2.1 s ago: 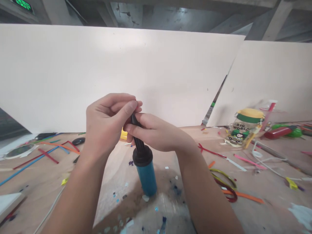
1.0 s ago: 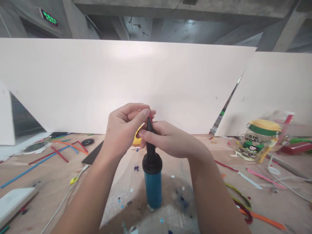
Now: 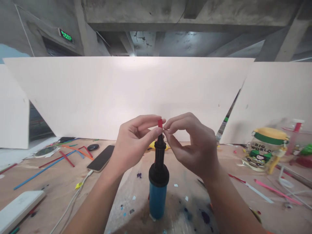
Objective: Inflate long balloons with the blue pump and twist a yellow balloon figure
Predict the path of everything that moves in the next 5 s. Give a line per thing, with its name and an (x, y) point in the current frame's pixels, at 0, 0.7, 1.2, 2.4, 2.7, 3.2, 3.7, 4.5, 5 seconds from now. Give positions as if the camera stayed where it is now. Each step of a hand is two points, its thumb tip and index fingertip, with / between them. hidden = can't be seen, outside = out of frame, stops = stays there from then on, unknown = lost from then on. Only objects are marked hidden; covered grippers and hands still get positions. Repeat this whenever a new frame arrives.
blue hand pump: (158, 185) (157, 188) (155, 188) (154, 188) (154, 188) (153, 187) (149, 178) (148, 183) (144, 180)
long red balloon: (160, 123) (153, 110) (149, 109) (153, 110) (152, 113) (157, 128) (164, 156) (127, 113) (108, 114)
left hand: (165, 130)/(163, 120) (160, 136)/(161, 135) (155, 136)/(162, 138) (154, 139)/(158, 143) (153, 141)/(156, 144) (154, 136)/(156, 136) (148, 121)/(153, 128) (129, 115)/(130, 121) (114, 115)/(113, 117)
right hand: (172, 135)/(170, 137) (170, 138)/(176, 142) (172, 141)/(175, 145) (172, 145)/(174, 148) (172, 148)/(174, 151) (168, 143)/(176, 150) (162, 130)/(163, 128) (147, 148)/(142, 141) (131, 152)/(127, 168)

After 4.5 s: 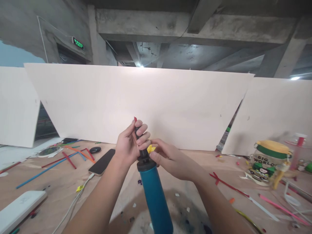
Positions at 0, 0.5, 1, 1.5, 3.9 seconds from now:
blue hand pump: (152, 189) (147, 186) (157, 213) (157, 216) outside
long red balloon: (135, 120) (116, 119) (112, 153) (128, 132) (112, 119)
left hand: (137, 121)/(137, 127) (121, 120)/(120, 122) (137, 131)/(136, 132) (138, 140)/(136, 143) (148, 147)/(149, 151)
right hand: (152, 153)/(147, 147) (137, 157)/(131, 172) unknown

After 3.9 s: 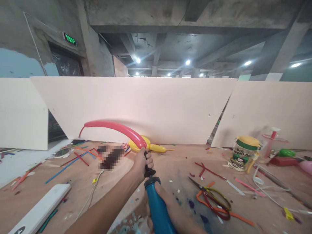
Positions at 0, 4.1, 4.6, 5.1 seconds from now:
blue hand pump: (157, 207) (151, 200) (156, 199) (151, 205)
long red balloon: (116, 127) (97, 92) (99, 100) (89, 95)
left hand: (146, 147)/(147, 151) (143, 135)/(143, 139) (145, 141)/(148, 148) (134, 136)/(133, 143)
right hand: (154, 177)/(143, 195) (146, 206)/(138, 196) (157, 180)/(148, 173) (154, 203)/(149, 193)

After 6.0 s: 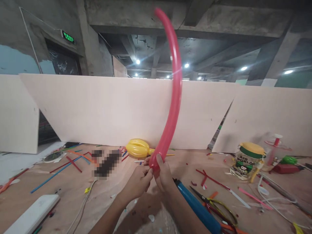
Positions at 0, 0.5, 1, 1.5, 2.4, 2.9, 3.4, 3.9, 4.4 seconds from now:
long red balloon: (177, 88) (157, 98) (119, 104) (110, 108) (83, 124) (76, 112) (73, 121) (84, 118) (93, 121)
left hand: (154, 167)/(150, 181) (150, 162)/(146, 167) (145, 157)/(143, 165) (143, 155)/(140, 161) (135, 156)/(136, 154) (141, 156)/(140, 159) (138, 152)/(136, 157) (139, 146)/(138, 151) (143, 149)/(141, 154)
right hand: (158, 152)/(152, 155) (152, 160)/(151, 168) (135, 185)/(140, 199) (137, 185)/(141, 199) (145, 183)/(156, 194) (148, 179)/(157, 188) (146, 178)/(150, 187) (149, 171)/(151, 184) (151, 173)/(154, 186)

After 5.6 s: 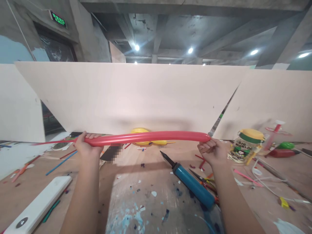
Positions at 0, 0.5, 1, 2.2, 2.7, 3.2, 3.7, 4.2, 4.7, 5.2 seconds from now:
blue hand pump: (190, 183) (190, 183) (190, 183) (190, 183) (190, 183) (184, 183) (173, 189) (171, 189) (162, 186) (146, 181)
long red balloon: (144, 136) (138, 136) (139, 147) (162, 151) (157, 145) (145, 134) (144, 134) (147, 135) (145, 136) (144, 135)
left hand: (88, 133)/(84, 138) (82, 134)/(79, 143) (102, 132)/(97, 140) (168, 152)/(170, 152) (156, 143)/(156, 143) (150, 137)/(147, 134) (150, 139)/(148, 134) (154, 142)/(152, 134) (154, 148)/(151, 134) (154, 148)/(149, 132)
right hand: (210, 139)/(217, 147) (200, 139)/(209, 149) (177, 148)/(183, 157) (165, 148)/(164, 149) (166, 151)/(165, 143) (161, 158)/(161, 161) (158, 163)/(159, 168) (157, 164)/(159, 170) (154, 166)/(151, 168) (172, 156)/(179, 147)

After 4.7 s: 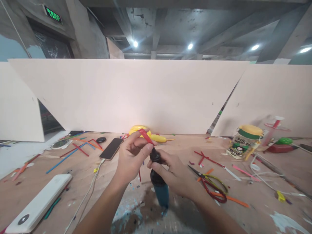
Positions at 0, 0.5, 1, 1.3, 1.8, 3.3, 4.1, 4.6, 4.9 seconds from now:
blue hand pump: (159, 182) (142, 178) (155, 176) (164, 169) (155, 171) (157, 175) stops
long red balloon: (143, 133) (142, 132) (144, 133) (148, 132) (154, 133) (157, 137) (144, 135) (138, 138) (138, 139)
left hand: (152, 145)/(149, 131) (152, 144)/(147, 129) (153, 142)/(149, 131) (159, 139)/(153, 132) (163, 142)/(159, 133) (165, 149)/(163, 136) (157, 152)/(165, 151) (154, 153)/(165, 154) (153, 152)/(163, 155)
right hand: (152, 163)/(149, 165) (170, 153)/(177, 144) (184, 159)/(188, 147) (189, 151)/(194, 146) (193, 143)/(192, 151) (171, 155)/(173, 160) (170, 156)/(173, 164) (169, 160)/(172, 169) (169, 160)/(173, 169)

